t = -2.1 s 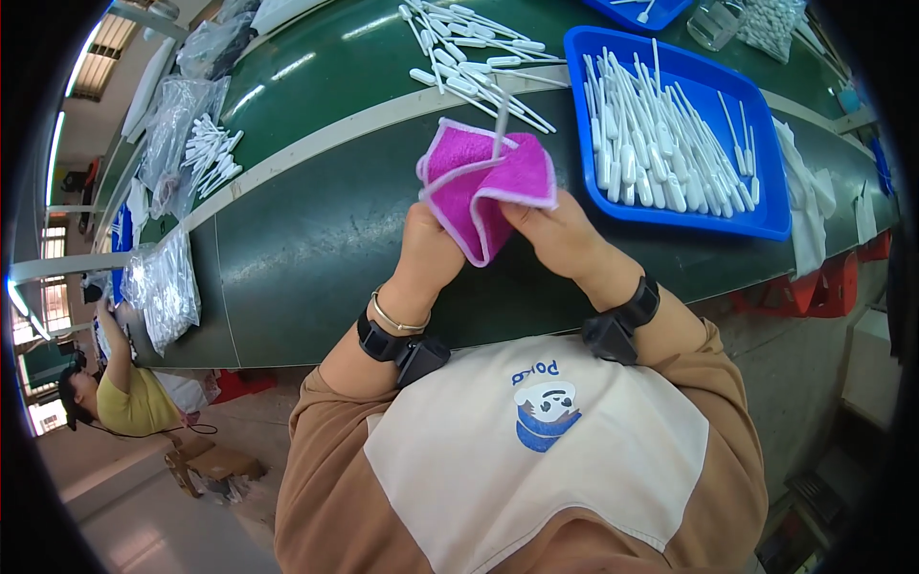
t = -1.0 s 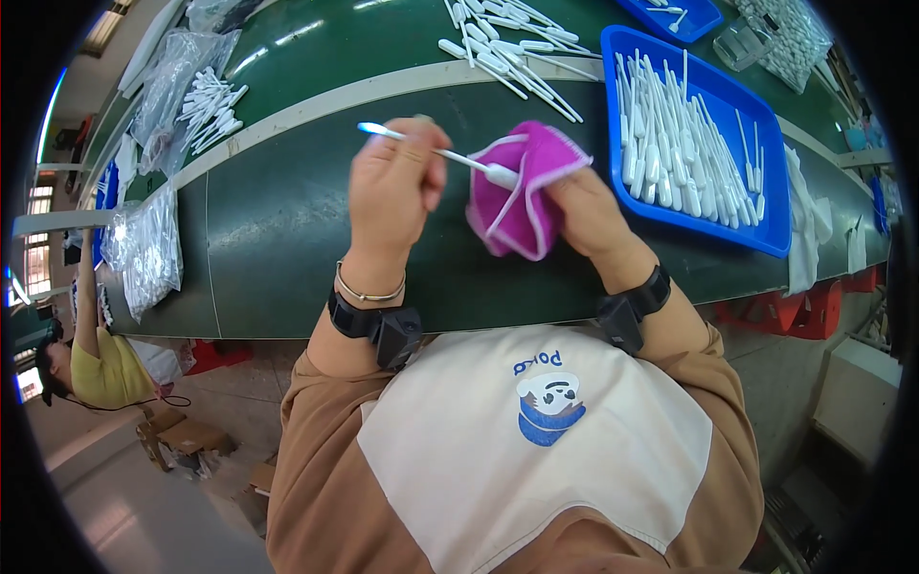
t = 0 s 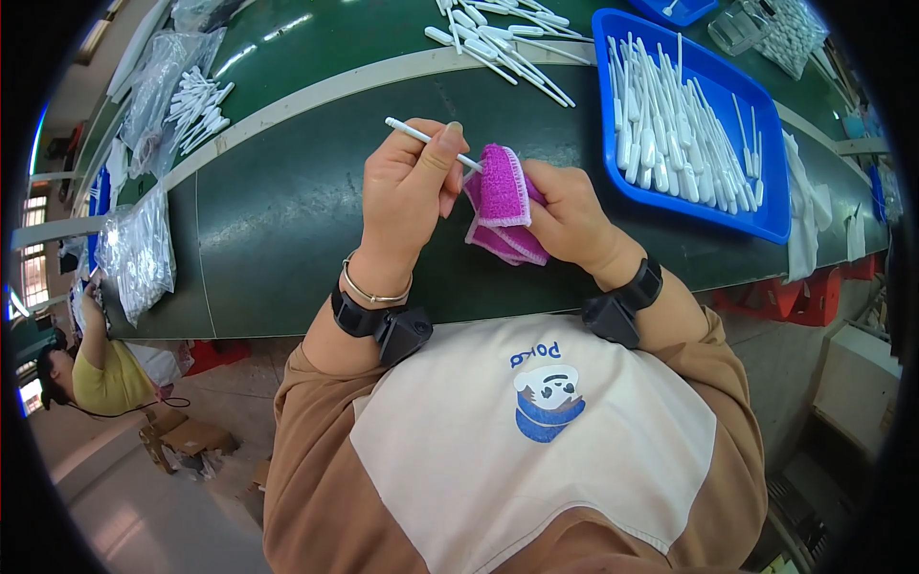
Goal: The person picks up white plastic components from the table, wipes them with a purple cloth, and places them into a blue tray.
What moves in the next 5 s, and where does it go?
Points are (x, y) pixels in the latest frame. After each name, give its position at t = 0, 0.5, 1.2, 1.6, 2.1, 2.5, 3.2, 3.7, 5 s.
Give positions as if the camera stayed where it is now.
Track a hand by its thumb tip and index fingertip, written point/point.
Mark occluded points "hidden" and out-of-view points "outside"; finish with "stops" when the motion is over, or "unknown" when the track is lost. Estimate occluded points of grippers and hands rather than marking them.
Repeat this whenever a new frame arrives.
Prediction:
purple cloth: (503, 204) (508, 207) (509, 203) (520, 197) (524, 170) (542, 187) (523, 239) (504, 193) (550, 127)
white plastic wand component: (457, 155) (437, 139) (445, 123) (436, 160) (433, 139) (480, 155) (696, 128) hidden hidden
left hand: (453, 131)/(461, 148) (452, 129)/(462, 137) (483, 165)/(491, 159) (490, 171)/(499, 151) (467, 149)/(475, 146) (513, 142)/(513, 130) (713, 117)/(700, 133) (434, 5)/(453, 4) (475, 141)/(466, 138)
right hand: (511, 198)/(497, 177) (509, 192)/(491, 172) (516, 202)/(493, 177) (523, 182)/(502, 151) (536, 154)/(517, 127) (551, 141)/(524, 127) (516, 184)/(503, 154) (502, 157)/(480, 155) (579, 112)/(547, 94)

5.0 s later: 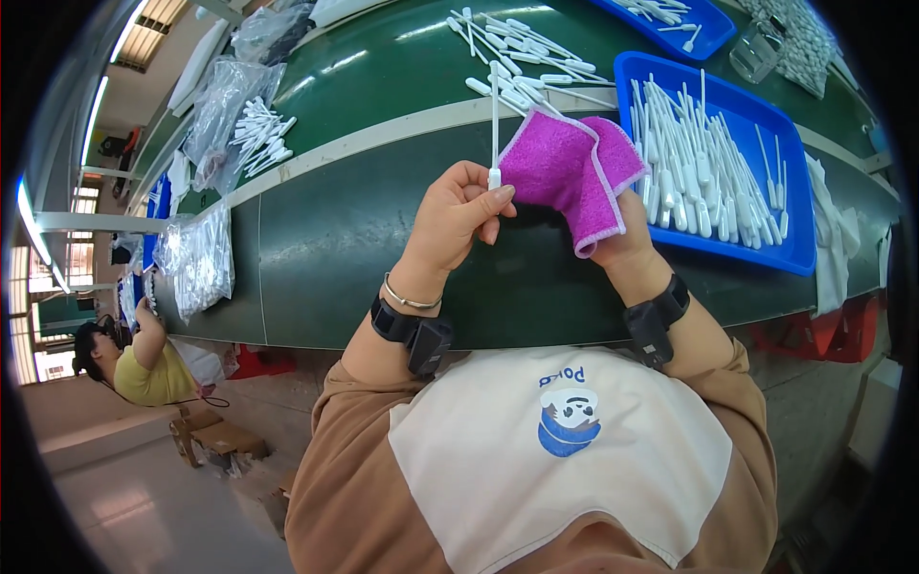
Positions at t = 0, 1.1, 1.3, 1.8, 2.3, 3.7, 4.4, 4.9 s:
purple cloth: (574, 172) (540, 219) (541, 222) (543, 216) (538, 219) (560, 179) (579, 165) (558, 192)
white plastic wand component: hidden hidden hidden (468, 34) (463, 57) (552, 157) (569, 177) (566, 181)
left hand: (506, 187)/(498, 184) (634, 24)/(621, 28) (651, 31)/(639, 37) (461, 16)/(469, 15) (431, 45)/(443, 41) (543, 205)/(534, 205) (564, 224)/(561, 216) (536, 224)/(559, 216)
right hand: (600, 157)/(572, 141) (544, 188)/(518, 186) (547, 187)/(524, 186) (556, 183)/(529, 182) (549, 185)/(523, 184) (586, 180)/(556, 167) (594, 165)/(590, 141) (576, 189)/(565, 163)

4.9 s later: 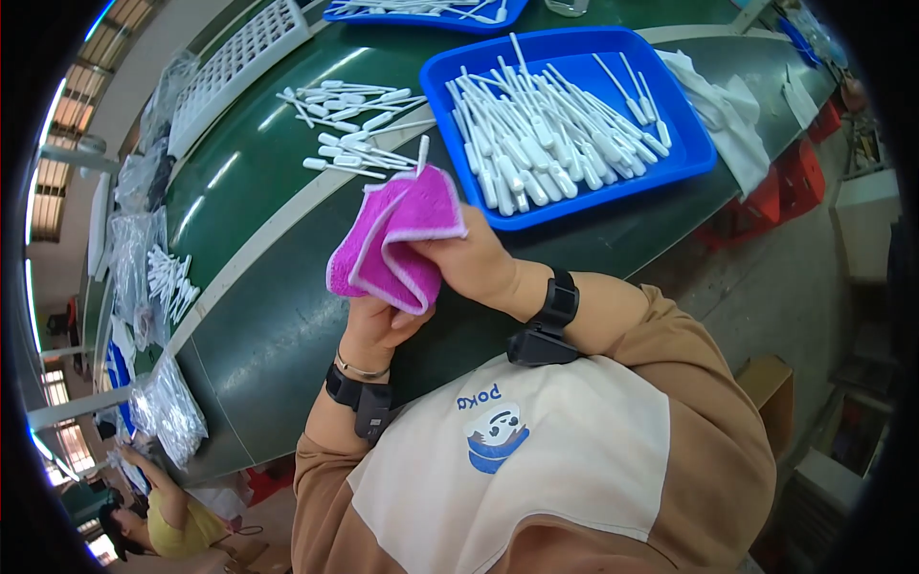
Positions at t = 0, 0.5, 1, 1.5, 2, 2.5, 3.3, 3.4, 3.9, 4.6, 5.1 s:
purple cloth: (396, 238) (421, 195) (400, 238) (423, 262) (411, 282) (407, 295) (395, 292) (396, 286) (412, 273) (403, 229) (416, 222)
white plastic wand component: (402, 222) (402, 215) (391, 206) (390, 212) (326, 264) (339, 265) (320, 266) (315, 264) (342, 235) (359, 272) (398, 305)
left hand: (395, 274)/(414, 255) (392, 263)/(393, 258) (385, 245)/(404, 253) (344, 253)/(360, 254) (318, 249)/(339, 248) (345, 245)/(360, 252) (315, 243)/(328, 255) (313, 244)/(325, 255) (365, 239)/(373, 242) (362, 271)/(382, 285) (385, 321)/(392, 343)
right hand: (411, 227)/(392, 208) (443, 190)/(429, 161) (414, 245)/(394, 232) (418, 241)/(401, 230) (402, 258)/(388, 254) (393, 274)/(373, 265) (398, 271)/(375, 256) (401, 263)/(378, 249) (405, 233)/(391, 221) (417, 233)/(407, 186) (415, 209)/(400, 182)

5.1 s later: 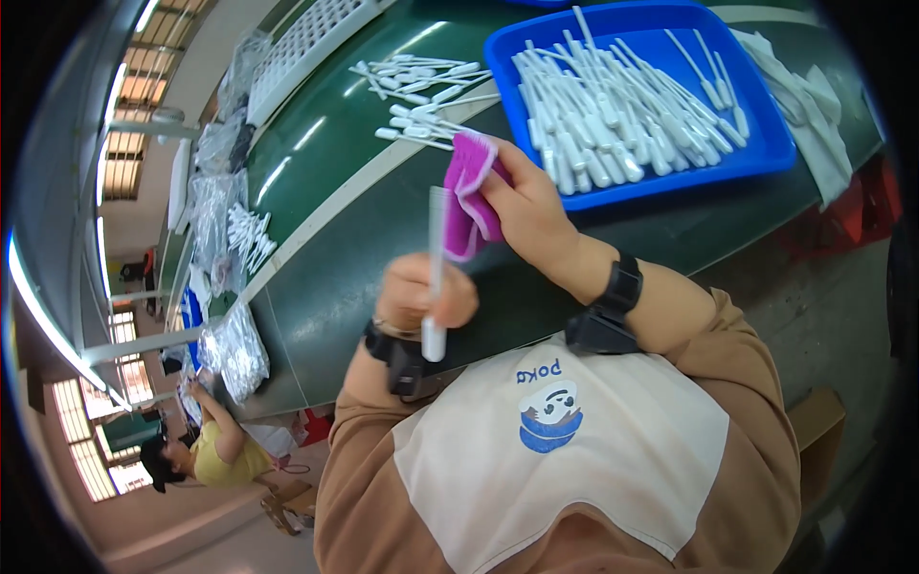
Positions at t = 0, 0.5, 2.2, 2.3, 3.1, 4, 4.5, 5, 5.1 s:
purple cloth: (471, 195) (462, 279) (473, 165) (472, 166) (446, 212) (481, 153) (519, 121) (457, 196) (459, 201)
white plastic wand component: (435, 276) (603, 103) (630, 99) stops
white plastic wand component: hidden hidden (442, 174) (444, 173) (466, 178) (489, 189) (445, 185) (454, 178) (459, 179)
left hand: (425, 289)/(434, 310) (607, 89)/(610, 108) (448, 220)/(460, 219) (450, 222)/(462, 220) (462, 228)/(460, 215) (472, 234)/(491, 240) (426, 221)/(443, 239) (438, 214)/(460, 225) (444, 216)/(466, 226)
right hand: (470, 183)/(457, 156) (446, 229)/(436, 215) (510, 155)/(469, 146) (508, 156)/(467, 147) (463, 214)/(445, 201) (524, 130)/(503, 115) (562, 99)/(539, 83) (475, 188)/(459, 183) (474, 193)/(459, 192)

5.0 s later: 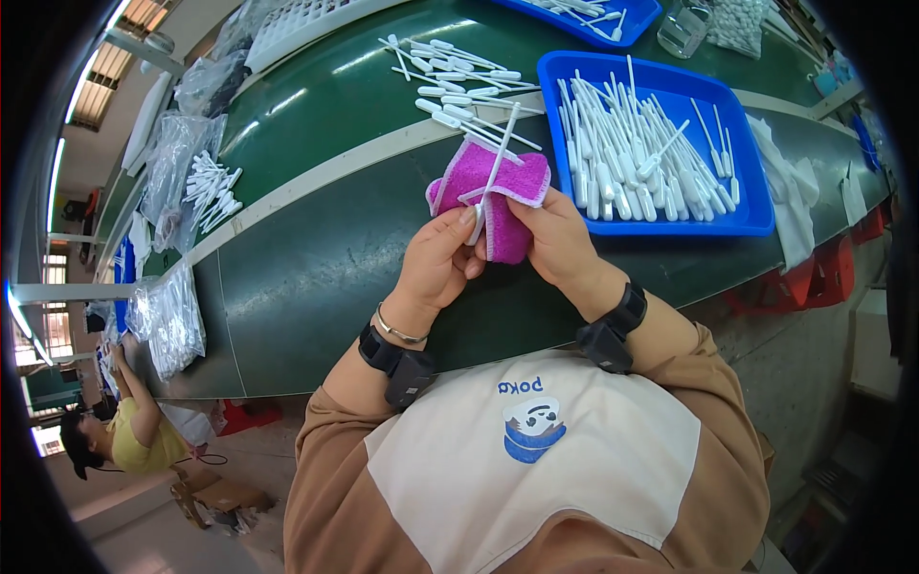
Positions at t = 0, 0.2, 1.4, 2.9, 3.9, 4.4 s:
purple cloth: (491, 195) (492, 200) (499, 224) (480, 276) (491, 215) (479, 251)
white plastic wand component: (491, 177) (495, 179) (481, 177) (440, 233) (417, 209) (437, 219)
left hand: (462, 208)/(483, 225) (467, 212)/(488, 228) (461, 221)/(465, 220) (397, 208)/(407, 199) (327, 192)/(335, 187) (368, 198)/(372, 194)
right hand: (513, 192)/(495, 183) (510, 196)/(493, 191) (506, 213)/(495, 191) (473, 258)/(456, 254) (508, 195)/(487, 189) (478, 249)/(463, 224)

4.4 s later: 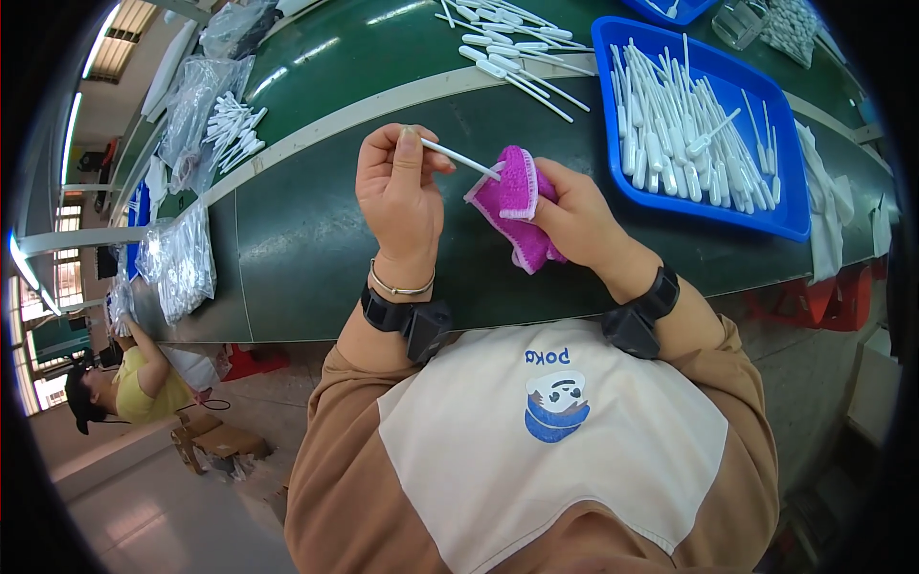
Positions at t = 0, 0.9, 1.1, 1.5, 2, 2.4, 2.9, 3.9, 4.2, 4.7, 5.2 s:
purple cloth: (515, 205) (568, 157) (585, 117) (550, 143) (514, 210) (501, 251) (453, 243) (485, 260) (494, 250) (544, 123) (521, 158)
white plastic wand component: (475, 166) (449, 154) (551, 166) (478, 191) (437, 159) (610, 97) (745, 123) hidden hidden hidden hidden
white plastic wand component: (521, 88) (521, 88) (521, 88) (521, 88) (521, 88) (521, 88) (521, 88) (525, 87) (514, 100) (470, 129) (540, 151)
left hand: (402, 136)/(407, 132) (467, 153)/(476, 138) (532, 197)/(531, 184) (475, 180)/(493, 173) (412, 150)/(423, 137) (612, 59)/(611, 68) (755, 151)/(745, 150) (496, 77)/(499, 62) (483, 102)/(487, 87) (504, 174)/(506, 159) (528, 205)/(529, 193)
right hand: (515, 203)/(500, 175) (559, 154)/(550, 135) (590, 146)/(586, 122) (574, 145)/(555, 124) (506, 185)/(488, 177) (480, 233)/(476, 227) (546, 288)/(537, 250) (477, 259)/(478, 248) (481, 235)/(476, 230) (592, 129)/(561, 112) (537, 167)/(522, 142)

